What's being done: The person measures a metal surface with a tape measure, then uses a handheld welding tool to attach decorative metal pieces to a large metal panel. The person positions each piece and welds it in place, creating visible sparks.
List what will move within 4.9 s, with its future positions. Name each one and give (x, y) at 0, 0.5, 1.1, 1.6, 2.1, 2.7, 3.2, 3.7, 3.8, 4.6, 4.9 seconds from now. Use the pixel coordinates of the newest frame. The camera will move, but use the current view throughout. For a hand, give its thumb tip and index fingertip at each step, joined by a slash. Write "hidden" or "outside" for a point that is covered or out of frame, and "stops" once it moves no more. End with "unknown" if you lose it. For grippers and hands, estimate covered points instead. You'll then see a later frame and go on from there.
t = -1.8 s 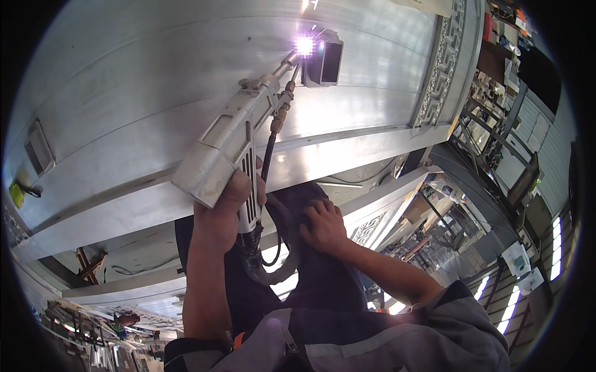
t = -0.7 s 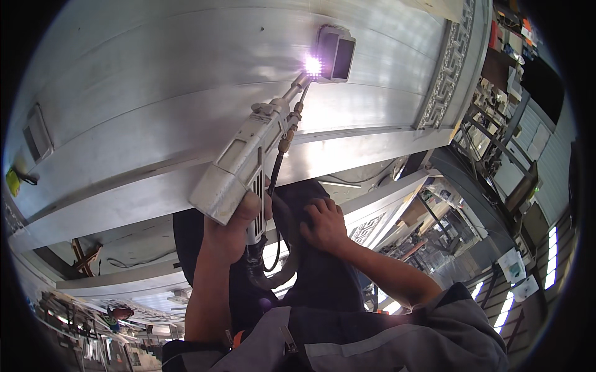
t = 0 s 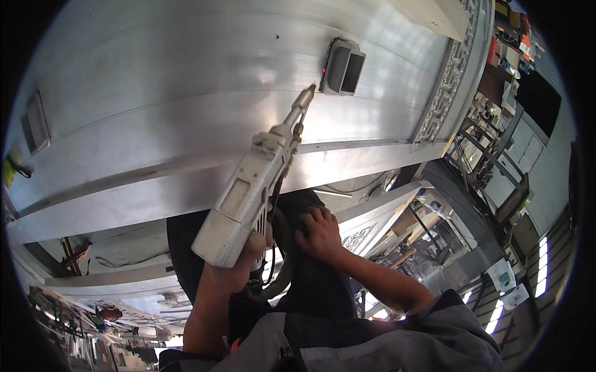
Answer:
handheld laser welding gun: (256, 186) (259, 147) (258, 144) (258, 152) (259, 162) (194, 207) (357, 242) (302, 207) (300, 194) (303, 179) (303, 178)
left hand: (264, 239)/(262, 209) (266, 199)/(266, 169) (269, 195)/(265, 170) (266, 201)/(266, 181) (265, 207)/(265, 188) (239, 277)/(222, 239) (67, 261)/(151, 99) (194, 76)/(213, 17) (194, 79)/(219, 15) (188, 75)/(216, 11) (187, 74)/(212, 6)
right hand: (300, 233)/(303, 217) (300, 233)/(303, 217) (299, 233)/(302, 216) (299, 233)/(303, 216) (299, 233)/(302, 216) (254, 296)/(266, 224) (320, 324)/(298, 233) (303, 235)/(268, 189) (302, 231)/(261, 173) (312, 222)/(257, 156) (313, 219)/(256, 159)

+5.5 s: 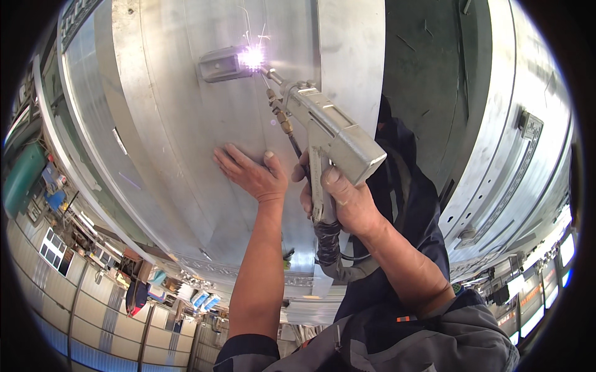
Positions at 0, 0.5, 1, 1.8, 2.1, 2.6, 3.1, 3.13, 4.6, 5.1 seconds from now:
handheld laser welding gun: (326, 130) (324, 140) (332, 120) (326, 119) (326, 123) (324, 132) (322, 138) (323, 137) (328, 126) (351, 138)
right hand: (333, 168)/(303, 160) (334, 178)/(303, 167) (344, 159)/(304, 146) (336, 154)/(301, 149) (335, 159)/(301, 154) (334, 168)/(299, 161) (333, 172)/(300, 162) (331, 172)/(300, 163) (335, 162)/(300, 157) (374, 180)/(319, 162)

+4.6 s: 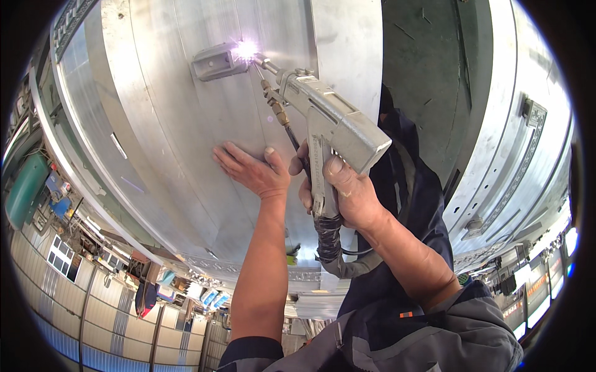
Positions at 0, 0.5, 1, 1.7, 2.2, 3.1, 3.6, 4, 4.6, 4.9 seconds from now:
handheld laser welding gun: (328, 120) (352, 131) hidden outside outside outside outside outside outside outside
left hand: (271, 147)/(225, 143) (272, 144)/(227, 142) (283, 151)/(241, 148) (292, 164)/(249, 162) (291, 165)/(249, 161) (290, 166)/(247, 163) stops
right hand: (336, 157)/(302, 153) (377, 175)/(321, 156) unknown

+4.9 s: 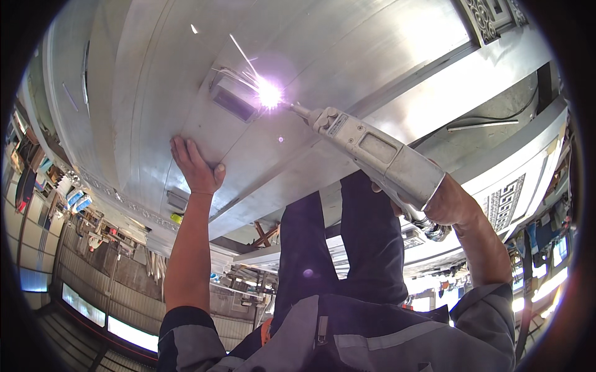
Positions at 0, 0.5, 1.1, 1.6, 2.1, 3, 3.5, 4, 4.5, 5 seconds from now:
handheld laser welding gun: (374, 154) (381, 122) (353, 93) (348, 91) (357, 105) (372, 131) (379, 143) (382, 156) (476, 128) (412, 146)
right hand: (396, 196)/(371, 162) (414, 182)/(382, 137) (377, 137)/(359, 114) (376, 138)/(358, 118) (394, 158)/(362, 119) (398, 179)/(375, 140) (399, 188)/(383, 158) (403, 198)/(382, 169) (492, 212)/(423, 143) (400, 260)/(342, 146)

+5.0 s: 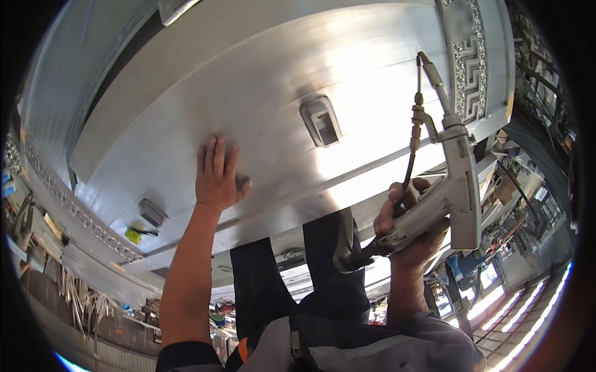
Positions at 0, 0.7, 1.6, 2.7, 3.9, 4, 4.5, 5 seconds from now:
handheld laser welding gun: (456, 177) (197, 192) (224, 97) (235, 79) (221, 87) (221, 87) (216, 93) (235, 78)
left hand: (247, 176)/(236, 143) (215, 238)/(207, 202) (206, 142)/(211, 129) (213, 115)/(214, 111) (201, 131)/(204, 116) (200, 132)/(204, 116) (195, 137)/(201, 116) (214, 118)/(205, 123)
right hand: (452, 221)/(415, 176) (200, 236)/(218, 196) (349, 171)/(372, 151) stops

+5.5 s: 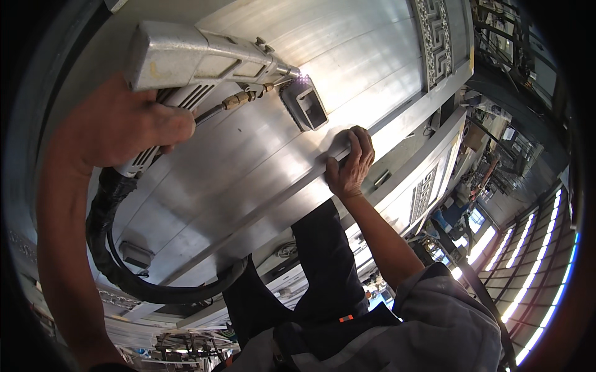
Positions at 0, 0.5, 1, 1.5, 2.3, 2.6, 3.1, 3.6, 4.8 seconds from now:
handheld laser welding gun: (200, 70) (195, 72) (179, 86) (173, 94) (23, 197) (111, 301) (275, 243) (229, 234) (137, 299)
left hand: (180, 133)/(182, 117) (170, 132)/(170, 135) (163, 145)/(163, 132) (156, 159)/(160, 137) (61, 286)/(63, 229) (161, 328)/(157, 293) (314, 271)/(272, 252) (236, 297)/(218, 277) (147, 309)/(145, 293)
right hand: (328, 156)/(351, 131) (328, 155)/(351, 130) (328, 154)/(351, 130) (329, 154)/(352, 129) (330, 152)/(352, 126) (326, 148)/(348, 123) (323, 300)/(280, 233) (267, 287)/(246, 242) (166, 209)/(128, 183)

